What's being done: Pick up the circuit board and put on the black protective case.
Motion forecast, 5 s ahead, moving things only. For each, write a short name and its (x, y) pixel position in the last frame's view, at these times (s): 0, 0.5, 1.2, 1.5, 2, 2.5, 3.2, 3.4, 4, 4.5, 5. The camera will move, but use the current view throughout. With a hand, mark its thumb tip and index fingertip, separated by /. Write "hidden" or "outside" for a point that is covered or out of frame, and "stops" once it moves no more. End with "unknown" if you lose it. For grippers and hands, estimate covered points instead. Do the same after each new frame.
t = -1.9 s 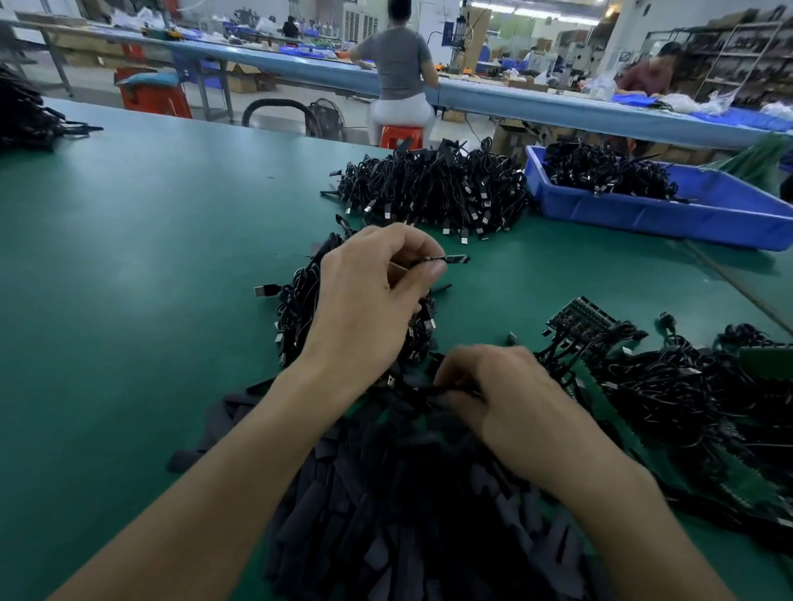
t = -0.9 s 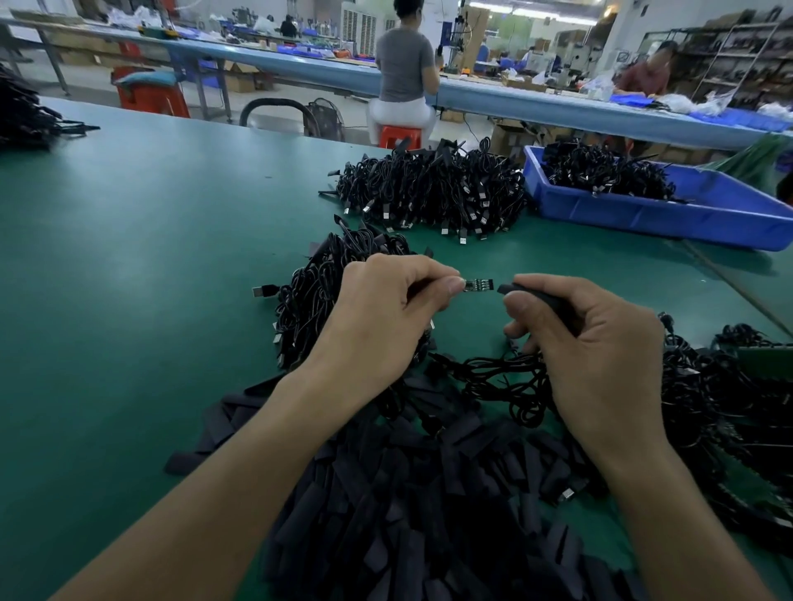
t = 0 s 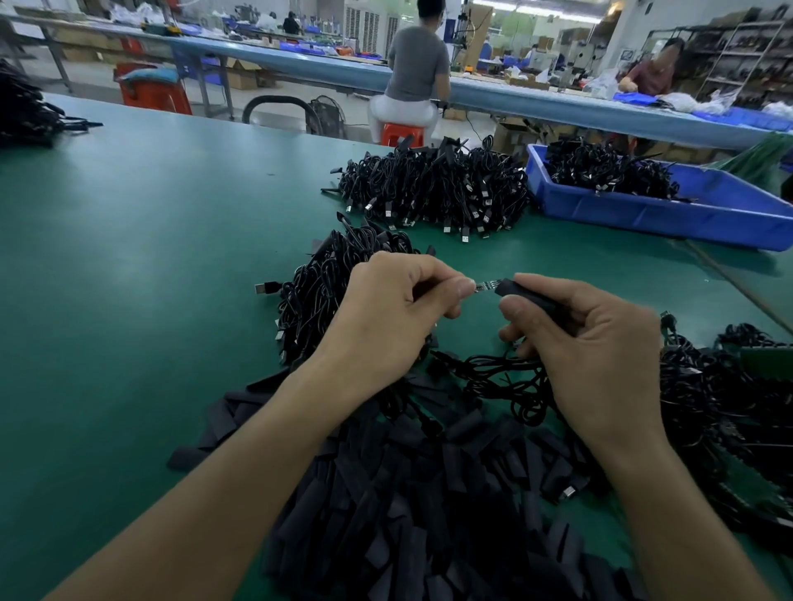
small circuit board with black USB cable: (483, 288) (484, 298) (486, 307) (487, 307) (486, 308) (486, 312) (489, 311) (489, 311) (490, 314) (490, 312) (493, 307)
black protective sleeve: (533, 299) (531, 309) (534, 316) (534, 315) (530, 318) (531, 321) (532, 320) (530, 319) (529, 322) (531, 324) (531, 317)
left hand: (466, 280)/(466, 298) (468, 289)/(472, 300) (478, 327)/(483, 290) (475, 315)/(466, 310) (476, 317)/(464, 318) (477, 320)/(466, 325) (479, 316)/(469, 327) (479, 314)/(468, 324) (482, 319)/(475, 325) (486, 312)/(472, 323) (488, 305)/(471, 322)
right hand: (508, 298)/(515, 272) (507, 315)/(509, 288) (511, 316)/(504, 297) (514, 317)/(508, 298) (508, 320)/(506, 293) (510, 321)/(505, 296) (509, 320)/(504, 297) (510, 313)/(504, 300) (500, 322)/(498, 299) (503, 319)/(499, 295) (497, 325)/(505, 295)

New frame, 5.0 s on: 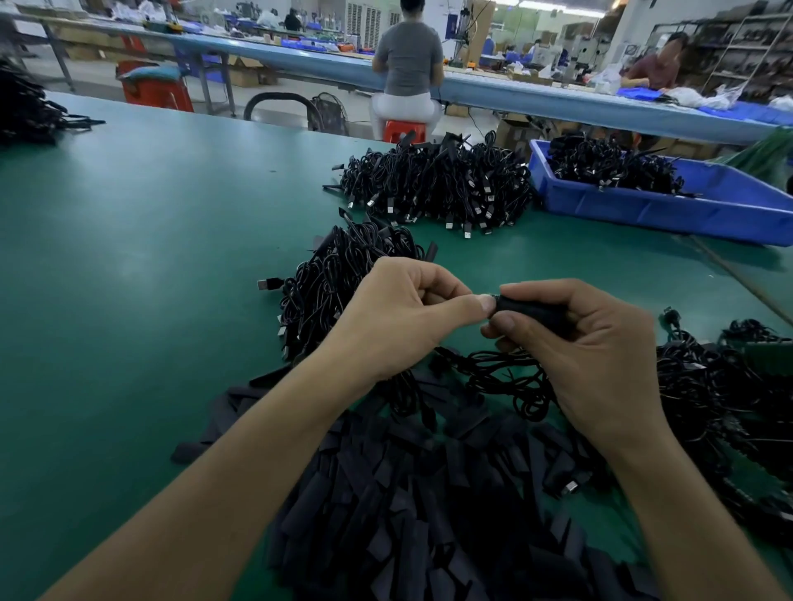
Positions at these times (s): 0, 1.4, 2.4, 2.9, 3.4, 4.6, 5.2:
black protective sleeve: (532, 311) (529, 313) (536, 309) (534, 310) (528, 315) (523, 321) (518, 296)
left hand: (489, 300)/(472, 316) (487, 302)/(474, 316) (483, 301)/(470, 314) (484, 309)/(469, 316) (486, 311)/(475, 319) (484, 311)/(473, 318) (471, 312)/(476, 316)
right hand: (498, 319)/(506, 289) (497, 318)/(504, 292) (504, 311)/(513, 287) (501, 317)/(507, 289) (503, 316)/(504, 299) (490, 327)/(495, 296) (500, 301)/(533, 247)

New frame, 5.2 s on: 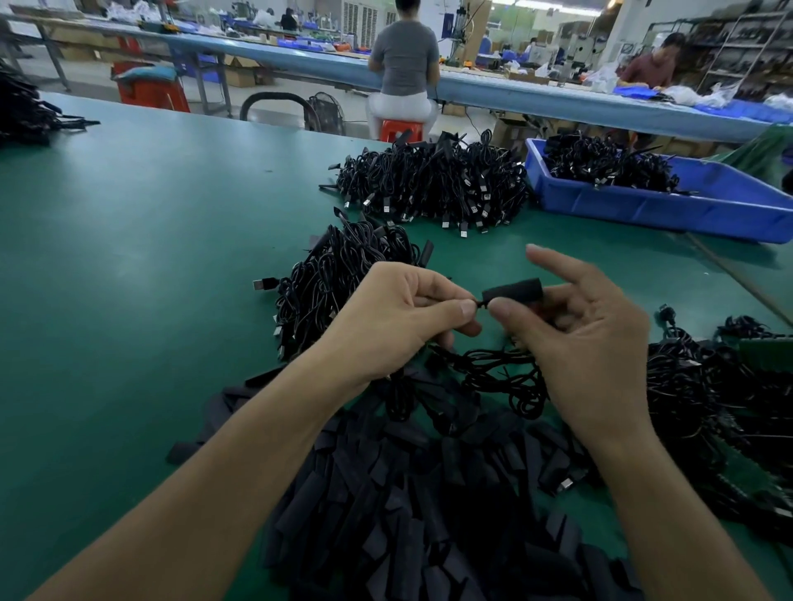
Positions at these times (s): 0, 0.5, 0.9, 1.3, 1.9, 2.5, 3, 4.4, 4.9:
small circuit board with black USB cable: (483, 301) (476, 293) (487, 291) (532, 267) (352, 233) hidden hidden hidden hidden
black protective sleeve: (513, 294) (501, 274) (512, 266) (569, 252) hidden hidden hidden hidden hidden
circuit board panel with black cables: hidden hidden hidden hidden (572, 314) (496, 312) (508, 312) (502, 294) (502, 294)
small circuit board with black USB cable: hidden hidden hidden hidden hidden (469, 306) (478, 310) (426, 233) (447, 252)
left hand: (467, 310)/(472, 314) (469, 298)/(471, 302) (482, 296)/(484, 300) (489, 346)/(472, 325) (368, 231)/(340, 224) (493, 317)/(471, 311) (489, 328)/(478, 327) (409, 248)/(416, 197) (424, 267)/(437, 248)
right hand: (495, 299)/(528, 244) (494, 293)/(536, 236) (504, 275)/(533, 231) (557, 256)/(600, 231) (569, 305)/(558, 272) (476, 323)/(476, 305) (497, 320)/(492, 296) (473, 360)/(453, 353) (401, 429)/(406, 424)

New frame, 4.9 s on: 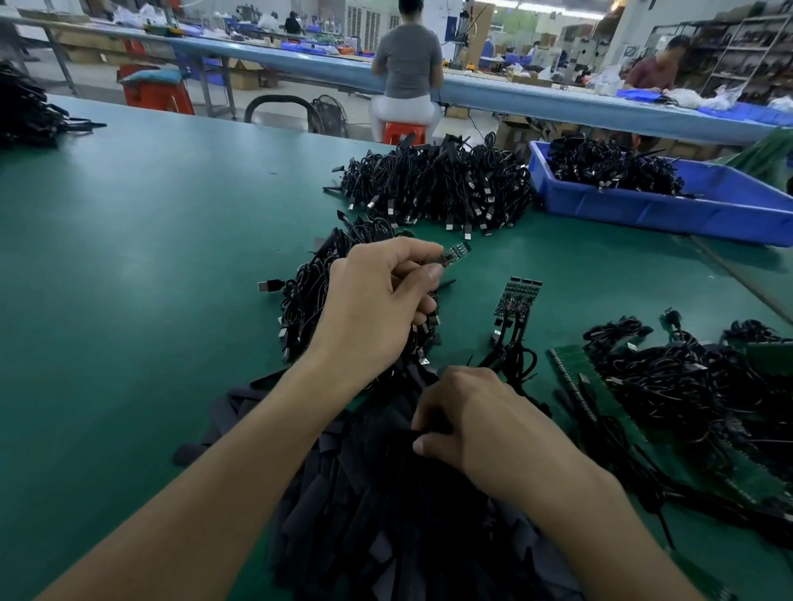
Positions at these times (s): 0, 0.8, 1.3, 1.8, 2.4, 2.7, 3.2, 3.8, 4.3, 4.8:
small circuit board with black USB cable: (454, 255) (476, 275) (486, 287) (488, 291) (481, 325) (482, 319) (482, 314) (485, 306) (487, 310) (485, 318)
black protective sleeve: hidden (545, 292) (540, 297) (539, 300) (519, 330) (520, 324) (525, 321) (526, 312) (528, 318) (521, 318)
left hand: (431, 269)/(443, 251) (455, 286)/(456, 275) (469, 294)/(470, 289) (471, 300)/(476, 298) (475, 327)/(476, 305) (482, 317)/(456, 325) (470, 316)/(465, 329) (472, 306)/(465, 322) (473, 308)/(467, 325) (475, 317)/(477, 332)
right hand: (407, 432)/(412, 427) (517, 293)/(518, 264) (515, 293)/(515, 273) (510, 299)/(515, 268) (499, 336)/(483, 308) (491, 327)/(483, 304) (497, 327)/(492, 299) (504, 324)/(504, 290) (506, 315)/(505, 302) (497, 323)/(497, 296)

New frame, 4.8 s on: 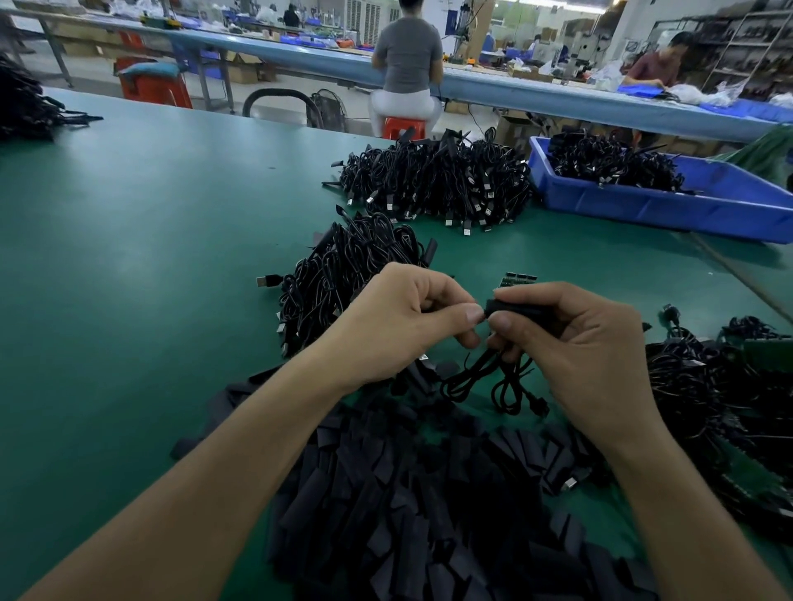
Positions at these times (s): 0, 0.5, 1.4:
small circuit board with black USB cable: (484, 312) (483, 295) (534, 267)
black protective sleeve: (520, 312) (508, 271) (571, 245)
left hand: (474, 311)/(476, 326) (479, 304)/(482, 315) (479, 348)/(477, 335)
right hand: (496, 317)/(496, 290) (497, 289)/(536, 233) (551, 254)/(605, 223)

